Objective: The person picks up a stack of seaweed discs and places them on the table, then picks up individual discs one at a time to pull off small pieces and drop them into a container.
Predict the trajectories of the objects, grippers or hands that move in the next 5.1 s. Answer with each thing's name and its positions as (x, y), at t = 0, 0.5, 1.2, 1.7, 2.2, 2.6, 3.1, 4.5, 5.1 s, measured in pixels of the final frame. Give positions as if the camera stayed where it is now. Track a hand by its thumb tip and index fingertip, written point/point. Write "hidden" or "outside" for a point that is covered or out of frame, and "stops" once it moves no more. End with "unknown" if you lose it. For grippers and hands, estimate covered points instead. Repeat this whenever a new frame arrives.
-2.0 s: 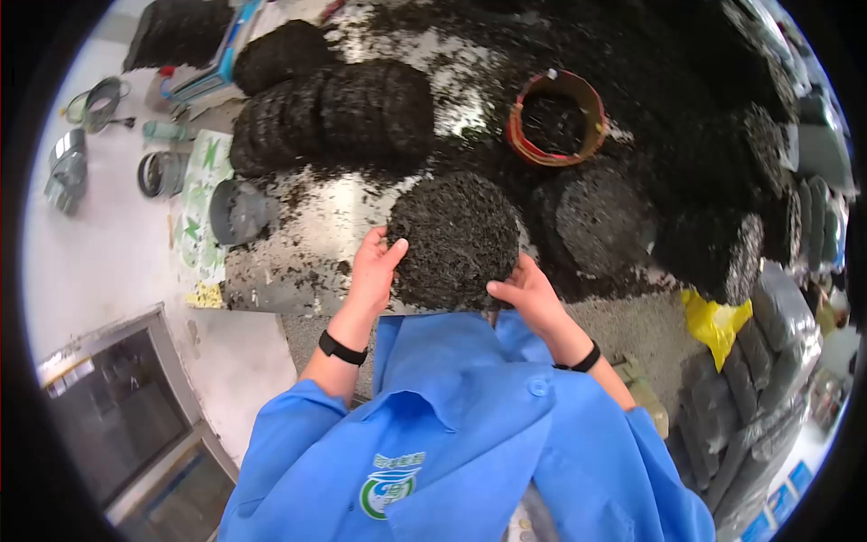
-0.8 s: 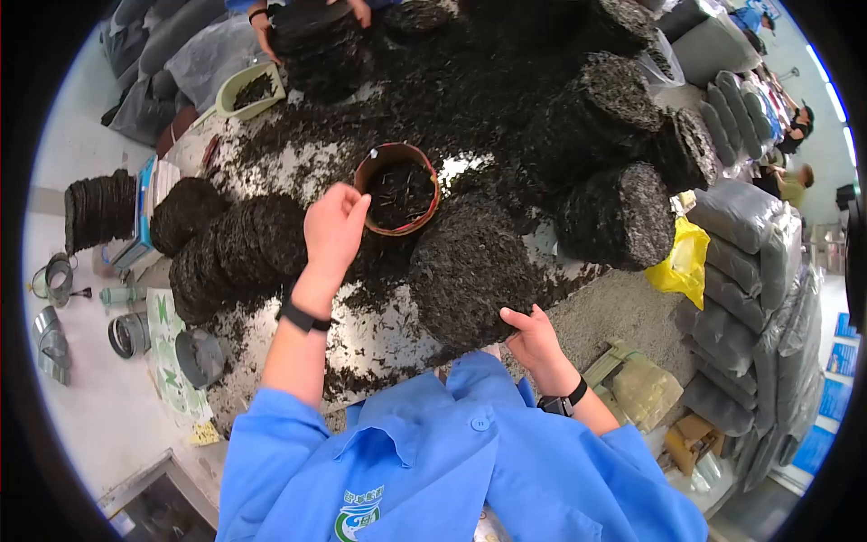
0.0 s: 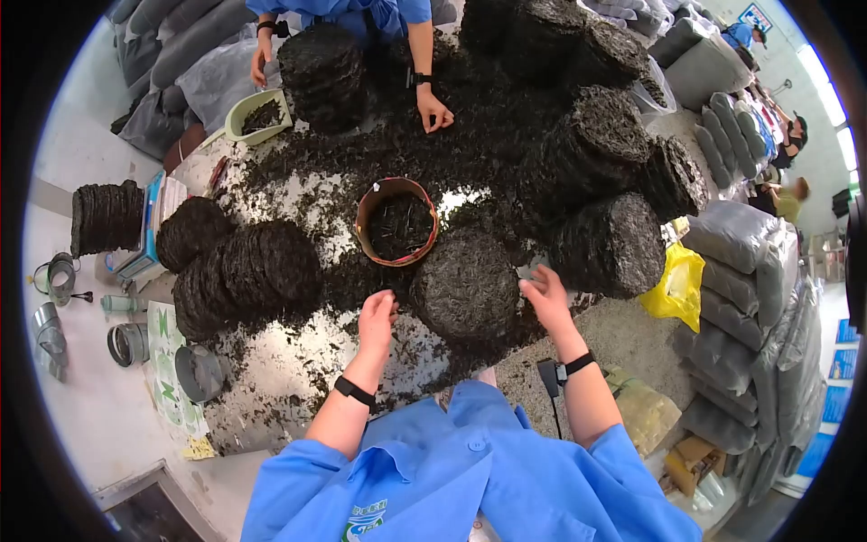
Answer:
stack of dark seaweed discs: (289, 262) (289, 262) (266, 259) (330, 339) (357, 353) (367, 349) stops
round dark seaweed disc: hidden hidden hidden (333, 334) (364, 345) (365, 342) (466, 292) (440, 253) (458, 244)
left hand: (388, 295)/(388, 291) (357, 329)/(345, 321) (259, 299)/(239, 289) (335, 383)/(326, 354) (341, 370)/(315, 350) (314, 361)/(322, 352) (341, 363)/(339, 353) (416, 295)/(416, 285) (366, 212)/(367, 204)
right hand: (522, 283)/(539, 266) (572, 237)/(565, 229) (262, 276)/(281, 236) (371, 332)/(361, 334) (380, 394)/(354, 356) (388, 384)/(363, 354) (510, 308)/(495, 300) (454, 296)/(445, 288) (473, 282)/(466, 268)

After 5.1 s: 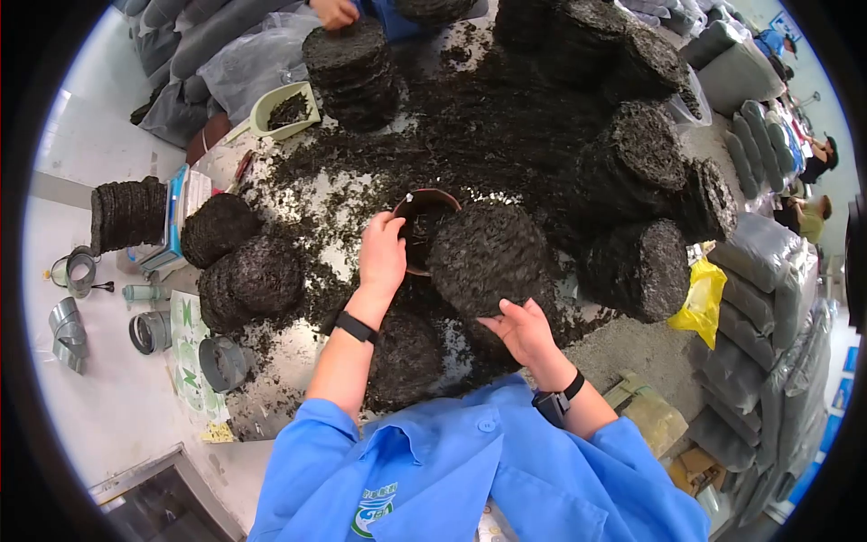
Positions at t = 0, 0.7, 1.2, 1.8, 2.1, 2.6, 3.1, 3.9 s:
round dark seaweed disc: (489, 259) (479, 275) (492, 275) (508, 291) (512, 285) stops
round dark seaweed disc: (402, 358) (402, 358) (402, 358) (402, 358) (397, 357) (394, 372) (399, 384) (421, 350)
left hand: (400, 228)/(400, 220) (465, 319)/(463, 317) (398, 242)/(392, 241) (394, 323)/(388, 306) (379, 359)/(352, 346) (357, 365)/(353, 347) (400, 359)/(396, 355) (399, 270)/(399, 265)
right hand: (503, 304)/(498, 288) (490, 330)/(483, 311) (511, 326)/(506, 304) (535, 314)/(560, 285) (439, 374)/(446, 344) (420, 375)/(431, 343) (421, 372)/(415, 346) (460, 348)/(467, 322)

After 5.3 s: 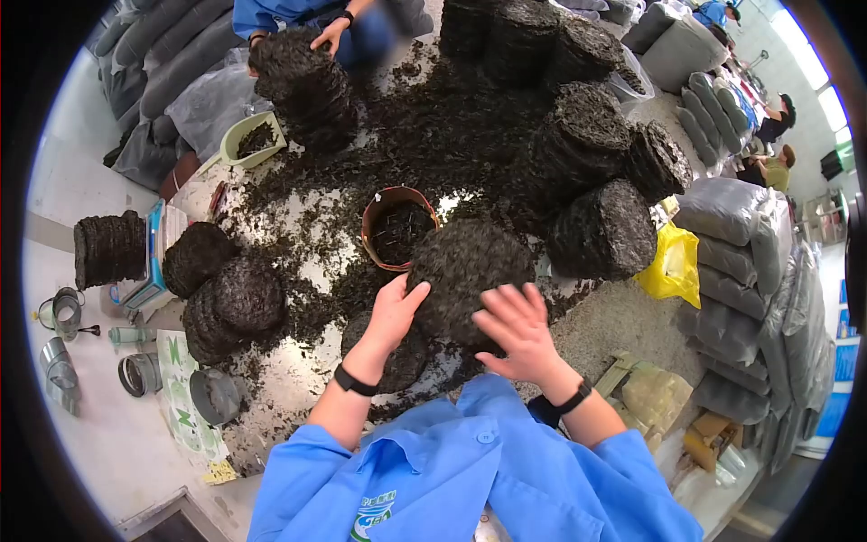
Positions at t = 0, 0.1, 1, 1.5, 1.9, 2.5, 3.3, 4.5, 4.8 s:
round dark seaweed disc: (471, 280) (472, 294) (469, 336) (469, 334) (480, 280) (473, 278) hidden hidden hidden
round dark seaweed disc: (386, 352) (386, 352) (386, 352) (386, 352) (386, 352) (370, 357) (478, 279) hidden hidden
round dark seaweed disc: hidden hidden hidden hidden hidden hidden (377, 346) (476, 280) (469, 279)
left hand: (427, 282)/(433, 271) (424, 302)/(430, 290) (438, 328)/(437, 320) (449, 311)/(447, 308) (368, 243)/(364, 245) (353, 349)/(336, 345) (433, 318)/(420, 298) (481, 299)/(484, 291) (480, 293)/(484, 283)
right hand: (492, 344)/(481, 311) (513, 327)/(542, 280) (492, 318)/(480, 305) (486, 320)/(473, 308) (520, 260)/(524, 238) (418, 384)/(416, 337) (513, 290)/(542, 272) (500, 309)/(496, 283) (497, 306)/(488, 276)

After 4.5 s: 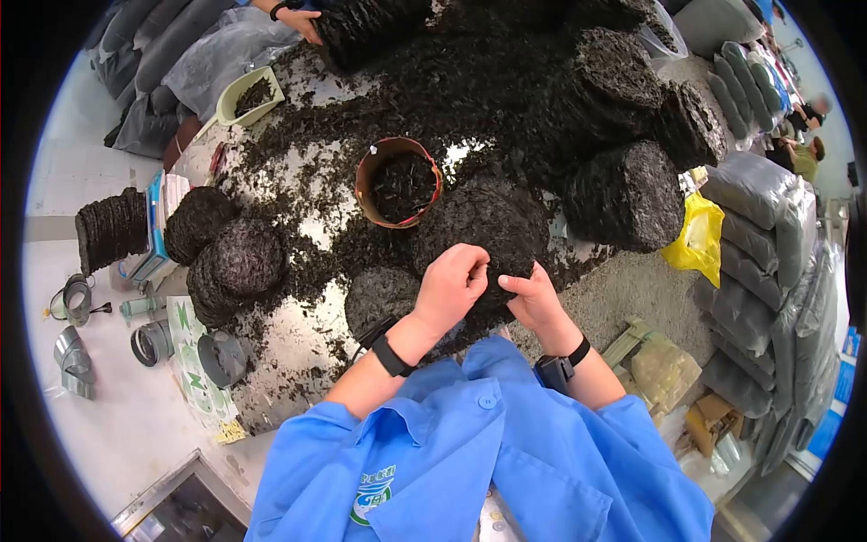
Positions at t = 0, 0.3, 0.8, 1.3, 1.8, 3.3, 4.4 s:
round dark seaweed disc: (478, 244) (471, 242) (408, 146) (488, 240) (492, 228) (492, 228) hidden
round dark seaweed disc: (383, 306) (383, 306) (383, 306) (383, 306) (408, 294) (446, 295) (468, 248)
left hand: (482, 268)/(484, 260) (481, 261)/(485, 250) (351, 170)/(346, 166) (388, 319)/(350, 298) (319, 298)/(341, 295) (378, 175)/(373, 175) (359, 320)/(358, 317)
right hand: (503, 280)/(500, 249) (499, 277)/(491, 241) (442, 199)/(423, 160) (528, 255)/(546, 227) (444, 328)/(442, 309) (476, 295)/(477, 264) (427, 353)/(404, 321)

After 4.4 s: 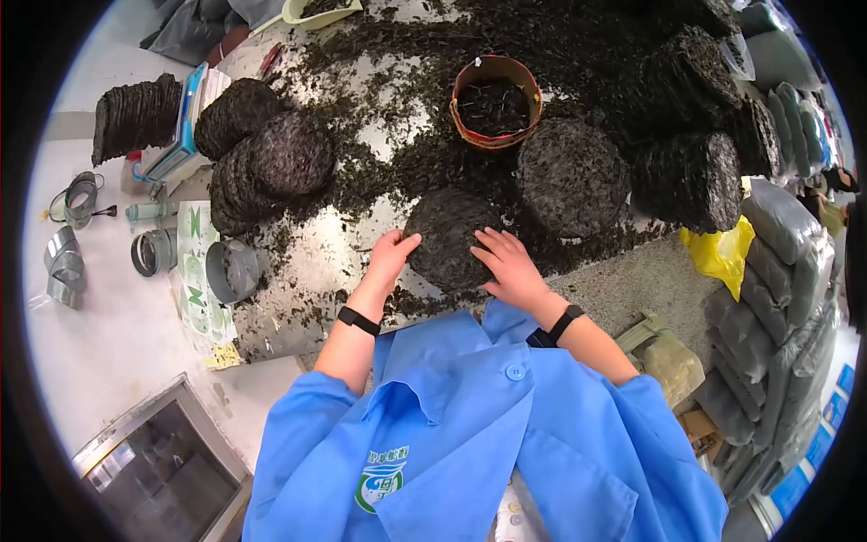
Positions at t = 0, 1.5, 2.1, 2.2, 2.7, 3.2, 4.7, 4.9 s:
round dark seaweed disc: (454, 238) (602, 173) (587, 166) (588, 168) (621, 153) (611, 154) (561, 171) (561, 171)
round dark seaweed disc: hidden (581, 162) (581, 162) (581, 162) (581, 162) (581, 162) (448, 249) (454, 249)
left hand: (417, 238)/(413, 237) (517, 134)/(518, 129) (546, 212)/(554, 208) (546, 207)/(555, 204) (480, 124)/(478, 122) (587, 206)/(593, 193) (394, 240)/(391, 236) (391, 236)/(393, 232)
right hand: (488, 286)/(475, 245) (598, 229)/(587, 208) (570, 224)/(565, 206) (572, 219)/(566, 210) (625, 205)/(629, 180) (605, 216)/(605, 196) (482, 276)/(487, 249) (485, 271)/(482, 244)

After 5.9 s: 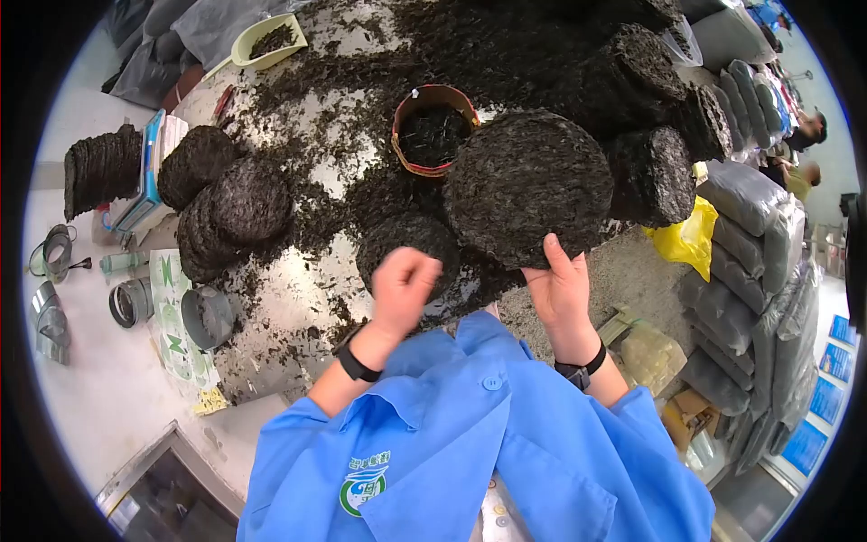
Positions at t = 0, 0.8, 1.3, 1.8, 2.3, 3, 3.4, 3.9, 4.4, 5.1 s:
round dark seaweed disc: (527, 188) (572, 132) (526, 127) (564, 159) (506, 185) stops
round dark seaweed disc: (408, 251) (408, 251) (408, 251) (408, 251) (408, 251) (408, 251) (408, 251) (383, 266) (304, 305) (303, 214)
left hand: (435, 265)/(429, 273) (456, 126)/(448, 127) (501, 176)/(504, 169) (396, 163)/(398, 156) (401, 266)/(369, 239) (443, 132)/(433, 143) (369, 187)/(361, 191) (371, 284)/(348, 276) (354, 293)/(342, 274) (406, 239)/(404, 239)
right hand: (550, 236)/(555, 213) (585, 183)/(579, 168) (540, 175)/(538, 155) (562, 217)/(575, 184) (452, 300)/(457, 286) (493, 230)/(503, 194) (479, 313)/(476, 284) (429, 287)/(445, 246) (412, 290)/(407, 272) (443, 245)/(438, 233)

